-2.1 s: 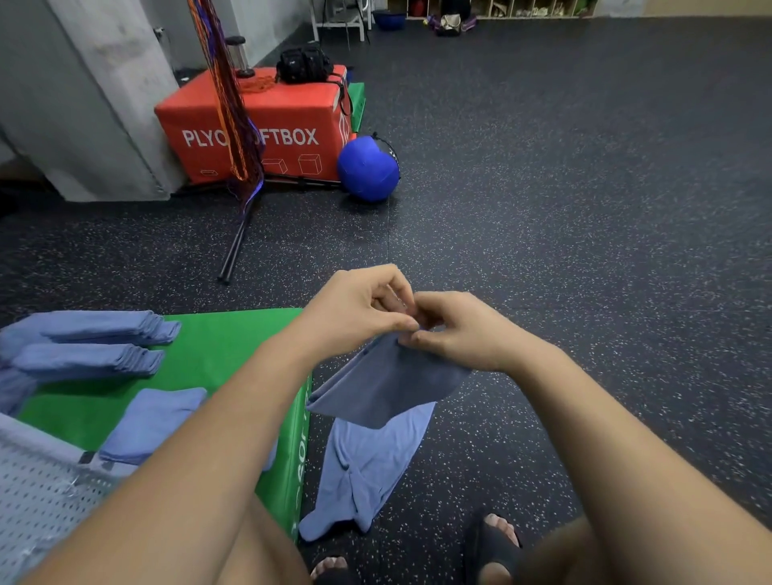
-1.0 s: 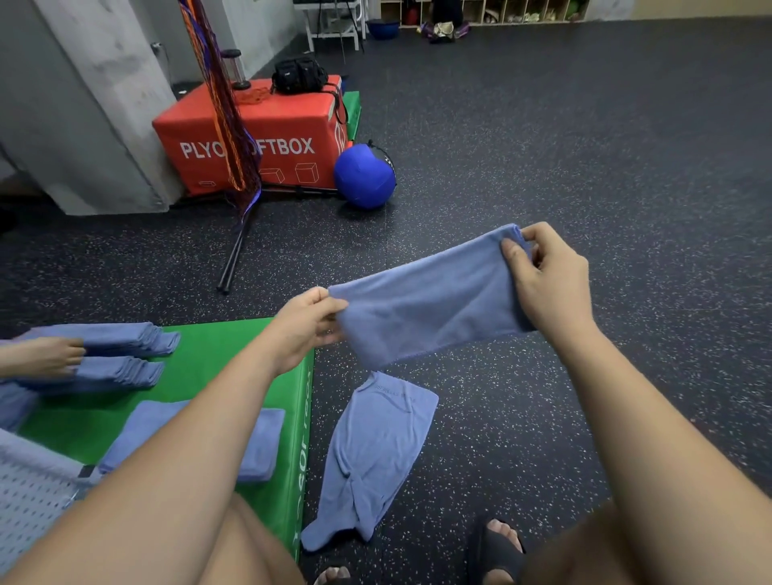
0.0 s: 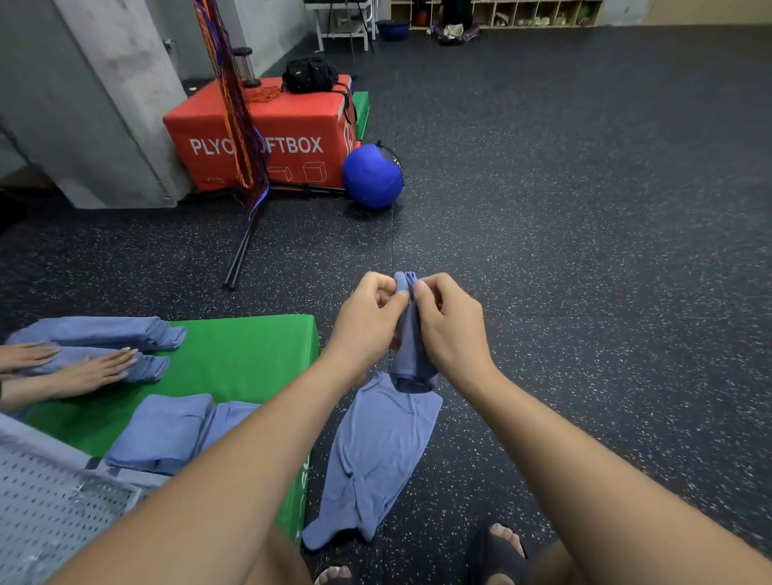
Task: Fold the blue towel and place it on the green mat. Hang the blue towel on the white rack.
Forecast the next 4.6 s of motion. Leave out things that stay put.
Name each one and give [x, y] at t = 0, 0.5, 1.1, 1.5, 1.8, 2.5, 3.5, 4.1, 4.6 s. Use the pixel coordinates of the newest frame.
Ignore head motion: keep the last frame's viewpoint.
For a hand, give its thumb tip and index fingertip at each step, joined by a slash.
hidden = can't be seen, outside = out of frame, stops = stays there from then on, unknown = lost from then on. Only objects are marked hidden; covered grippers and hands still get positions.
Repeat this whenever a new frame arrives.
blue towel with lettering: [413, 338] [385, 324] [213, 355] [157, 388] [170, 393] [270, 369] stops
blue towel with lettering: [376, 456] [376, 456] [376, 456] [376, 456] [376, 456] [376, 456] [377, 417] [391, 337] [399, 317]
left hand: [406, 289]/[400, 292] [384, 324]/[388, 290] [254, 351]/[251, 327] [219, 418]/[211, 395] [227, 419]/[223, 400] [314, 422]/[317, 410] [345, 464]/[348, 462] [369, 327]/[363, 312] [383, 253]/[387, 256]
right hand: [423, 286]/[417, 297] [419, 312]/[405, 291] [296, 370]/[304, 369] [252, 426]/[266, 418] [262, 439]/[274, 424] [347, 459]/[347, 452] [364, 475]/[370, 473] [404, 312]/[398, 291] [418, 275]/[410, 236]

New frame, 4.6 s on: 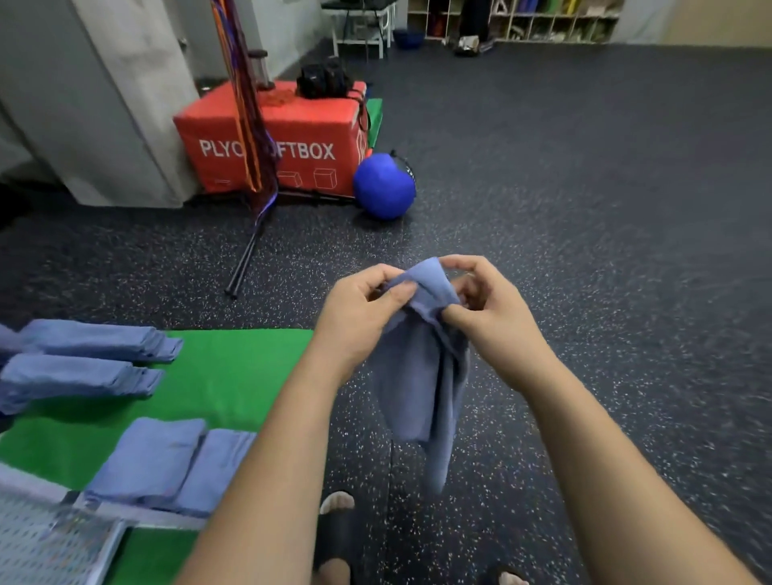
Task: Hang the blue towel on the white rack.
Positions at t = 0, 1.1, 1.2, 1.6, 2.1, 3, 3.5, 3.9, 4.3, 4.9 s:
blue towel with lettering: [422, 362] [497, 364] [491, 361] [472, 354] [460, 381] [463, 383] [456, 367] [455, 359] [458, 341] [468, 349]
left hand: [408, 288]/[412, 291] [376, 323]/[379, 331] [374, 312]/[378, 317] [385, 289]/[389, 304] [412, 308]/[408, 323] [444, 322]/[452, 321] [431, 313]/[442, 299] [423, 311]/[440, 305] [399, 292]/[415, 281] [434, 311]/[444, 299]
right hand: [447, 315]/[439, 270] [560, 290]/[552, 295] [574, 283]/[567, 288] [560, 286]/[558, 291] [501, 314]/[506, 329] [459, 328]/[456, 327] [470, 334]/[446, 311] [459, 336]/[465, 306] [497, 295]/[500, 291] [477, 328]/[479, 289]

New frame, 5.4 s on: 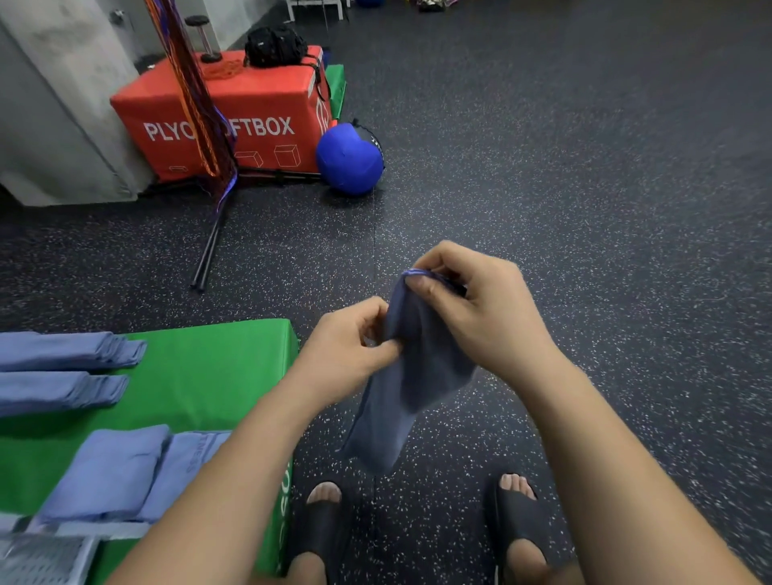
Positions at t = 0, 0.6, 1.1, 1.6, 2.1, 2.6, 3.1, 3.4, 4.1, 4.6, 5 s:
blue towel with lettering: [410, 368] [435, 342] [430, 345] [431, 354] [400, 400] [393, 408] [392, 408] [400, 416] [393, 385] [379, 375] [403, 372]
left hand: [401, 346]/[397, 335] [342, 400]/[333, 391] [282, 419]/[283, 414] [282, 378]/[283, 388] [295, 340]/[286, 359] [312, 323]/[306, 341] [303, 342]/[302, 345] [325, 328]/[330, 335] [375, 330]/[385, 341] [373, 327]/[387, 322] [401, 335]/[385, 296]
right hand: [415, 277]/[420, 279] [506, 243]/[505, 248] [540, 231]/[539, 238] [539, 233]/[537, 241] [497, 284]/[502, 296] [464, 305]/[469, 315] [476, 315]/[479, 324] [447, 309]/[456, 319] [382, 328]/[387, 335] [383, 326]/[381, 312] [393, 315]/[409, 320]

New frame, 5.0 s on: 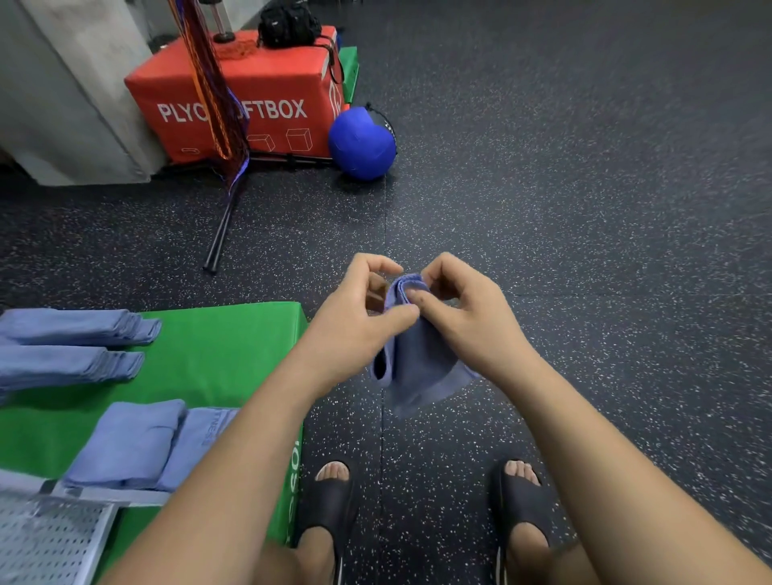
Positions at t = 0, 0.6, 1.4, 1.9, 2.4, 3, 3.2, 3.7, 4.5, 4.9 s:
blue towel with lettering: [419, 350] [443, 342] [436, 327] [410, 332] [407, 374] [454, 306] [444, 287] [419, 309] [375, 308] [364, 311]
left hand: [418, 312]/[403, 274] [406, 322]/[378, 306] [385, 289]/[372, 295] [396, 302]/[374, 294] [414, 331]/[401, 288] [370, 353]/[368, 342] [344, 306]/[347, 308] [359, 270]/[349, 281] [378, 275]/[374, 272] [331, 276]/[346, 266]
right hand: [410, 294]/[426, 299] [445, 274]/[453, 274] [459, 263]/[462, 262] [458, 297]/[465, 285] [410, 324]/[419, 320] [494, 249]/[500, 251] [518, 243]/[531, 250] [485, 262]/[493, 266] [418, 300]/[388, 280] [403, 304]/[404, 263]

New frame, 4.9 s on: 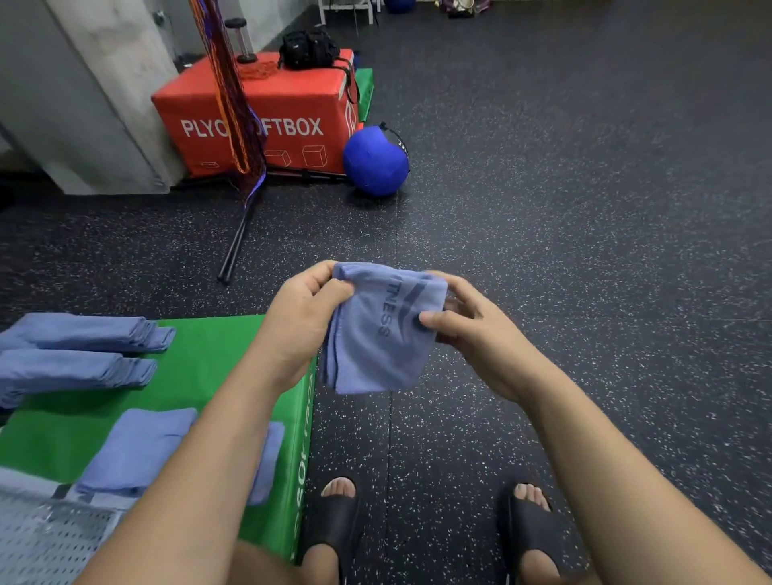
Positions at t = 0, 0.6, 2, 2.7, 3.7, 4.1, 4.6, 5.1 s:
blue towel with lettering: [259, 461] [259, 461] [259, 461] [259, 461] [242, 460] [195, 491] outside outside
blue towel with lettering: [381, 328] [293, 409] [51, 576] [70, 545] [35, 564] stops
left hand: [351, 293]/[366, 284] [266, 355]/[262, 333] [21, 563]/[18, 555] [26, 560]/[35, 548] [215, 447]/[210, 418] [134, 502]/[129, 496] outside outside
right hand: [420, 322]/[421, 282] [285, 369]/[300, 329] [71, 529]/[67, 535] [108, 513]/[93, 505] [226, 443]/[229, 435] [145, 500]/[141, 479] outside outside

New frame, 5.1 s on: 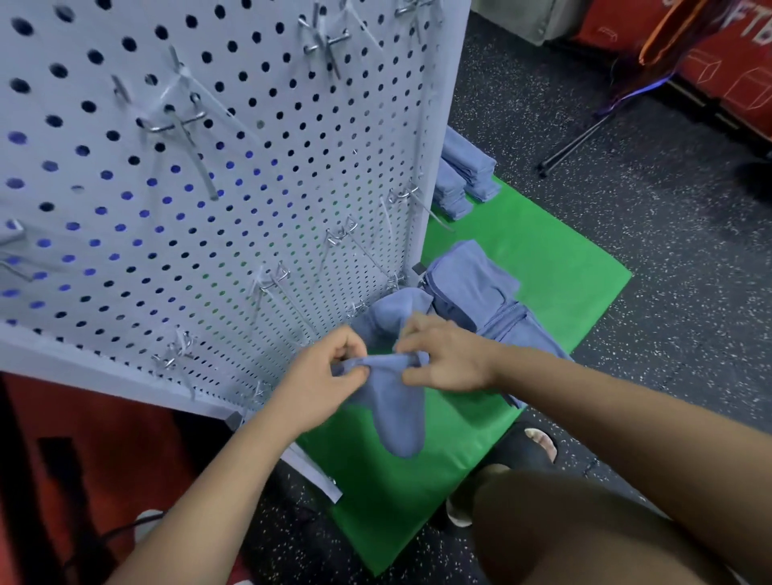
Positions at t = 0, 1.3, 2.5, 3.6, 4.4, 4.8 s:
blue towel with lettering: [393, 398] [365, 354] [356, 342] stops
folded blue towel: [470, 282] [470, 282] [500, 284] [386, 447] [326, 409] [343, 407]
left hand: [363, 371]/[360, 368] [336, 349]/[341, 328] [480, 300]/[478, 294] [364, 410]/[352, 411] [298, 397]/[292, 394] [314, 383]/[314, 378]
right hand: [406, 377]/[419, 370] [371, 321]/[364, 312] [510, 299]/[528, 286] [381, 415]/[395, 402] [342, 362]/[339, 337] [355, 395]/[349, 390]

